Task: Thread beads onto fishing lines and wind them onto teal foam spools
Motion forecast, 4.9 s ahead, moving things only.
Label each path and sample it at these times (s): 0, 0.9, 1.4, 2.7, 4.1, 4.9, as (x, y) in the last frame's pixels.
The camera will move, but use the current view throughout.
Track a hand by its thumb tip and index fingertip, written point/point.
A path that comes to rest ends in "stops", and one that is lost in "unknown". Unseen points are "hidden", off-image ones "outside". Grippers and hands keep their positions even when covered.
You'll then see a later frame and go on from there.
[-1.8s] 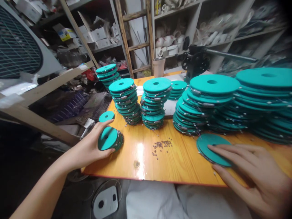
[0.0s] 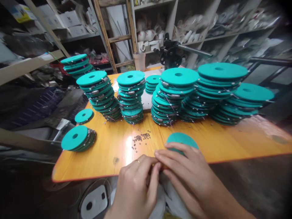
teal foam spool: (182, 145) (180, 144) (180, 144) (180, 144) (176, 144) (176, 145)
left hand: (155, 166)/(161, 168) (130, 147)/(131, 151) (156, 159)/(155, 160) (157, 161)/(156, 162) (163, 166)/(164, 152) (165, 162)/(169, 163)
right hand: (171, 167)/(158, 159) (163, 159)/(160, 165) (169, 162)/(166, 168) (168, 164)/(167, 168) (170, 163)/(165, 162) (179, 158)/(174, 162)

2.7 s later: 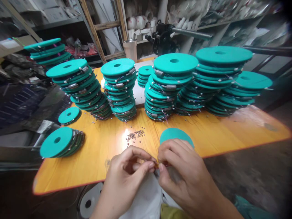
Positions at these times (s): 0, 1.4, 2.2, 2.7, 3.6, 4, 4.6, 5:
teal foam spool: (176, 140) (172, 141) (173, 142) (173, 142) (173, 144) (175, 145) (170, 149) (171, 147)
left hand: (153, 161)/(151, 162) (158, 165)/(160, 150) (161, 161)/(165, 161) (161, 160)/(165, 161) (155, 162)/(159, 170) (156, 165)/(166, 170) (161, 154)/(172, 159) (166, 147)/(176, 152)
right hand: (164, 163)/(163, 169) (167, 163)/(161, 164) (176, 157)/(171, 161) (175, 157)/(171, 162) (180, 164)/(171, 167) (180, 164)/(187, 133) (173, 166)/(172, 132) (172, 162)/(171, 126)

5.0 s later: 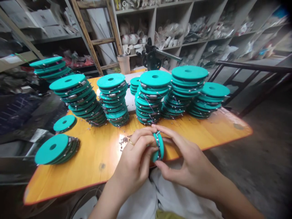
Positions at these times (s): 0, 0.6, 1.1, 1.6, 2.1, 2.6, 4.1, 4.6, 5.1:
teal foam spool: (158, 147) (154, 149) (151, 149) (152, 149) (150, 149) (151, 147) (40, 151) (47, 147) (43, 146)
left hand: (152, 145)/(158, 148) (144, 149)/(152, 151) (144, 151)/(150, 152) (148, 148)/(152, 151) (146, 147)/(150, 150) (147, 155)/(154, 158) (59, 149)/(45, 130) (63, 159)/(52, 128) (58, 149)/(53, 129)
right hand: (158, 160)/(156, 128) (161, 145)/(153, 143) (160, 150)/(153, 146) (164, 157)/(155, 153) (167, 165)/(152, 151) (167, 164)/(155, 148) (205, 95)/(203, 86) unknown

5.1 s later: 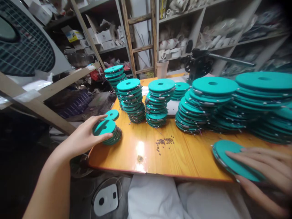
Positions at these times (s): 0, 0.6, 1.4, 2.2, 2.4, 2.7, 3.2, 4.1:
teal foam spool: hidden (219, 155) (222, 160) (215, 156) stops
left hand: (114, 133)/(109, 117) (218, 189)/(208, 176) (188, 171)/(189, 179) (159, 149)/(157, 152) (165, 152)/(164, 155) (194, 164)/(191, 164) (192, 166)/(188, 166) (189, 163)/(183, 164)

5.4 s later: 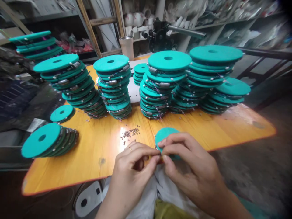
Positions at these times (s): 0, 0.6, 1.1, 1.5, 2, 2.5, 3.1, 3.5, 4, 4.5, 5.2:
teal foam spool: (168, 141) (168, 141) (169, 141) (171, 144) (171, 143) (166, 139) (167, 149) (164, 151) (164, 158) (165, 168) (161, 142)
left hand: (158, 157)/(161, 157) (155, 155)/(161, 156) (151, 157)/(156, 162) (146, 164)/(152, 169) (149, 166)/(159, 172) (156, 161)/(164, 162) (159, 148)/(169, 155) (153, 142)/(162, 146) (152, 146)/(161, 148) (150, 147)/(161, 149) (159, 138)/(159, 140)
right hand: (169, 154)/(165, 157) (169, 155)/(163, 159) (169, 157)/(159, 156) (168, 165)/(168, 141) (178, 159)/(173, 144) (172, 155)/(183, 132) (167, 168)/(166, 136) (166, 173)/(166, 138) (174, 151)/(161, 147) (176, 160)/(156, 142) (175, 141)/(165, 136)

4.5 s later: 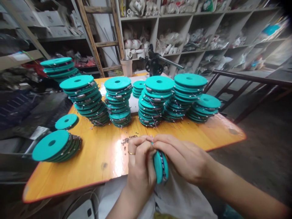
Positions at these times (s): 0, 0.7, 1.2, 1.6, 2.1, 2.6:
teal foam spool: (160, 165) (157, 144) (161, 149) stops
left hand: (148, 148)/(156, 148) (155, 141)/(155, 142) (157, 142)/(157, 143) (158, 144)/(158, 146) stops
right hand: (167, 154)/(152, 143) (166, 140)/(159, 138) (165, 142)/(158, 137) (170, 145)/(161, 141) (177, 151)/(166, 149) (173, 156)/(162, 145)

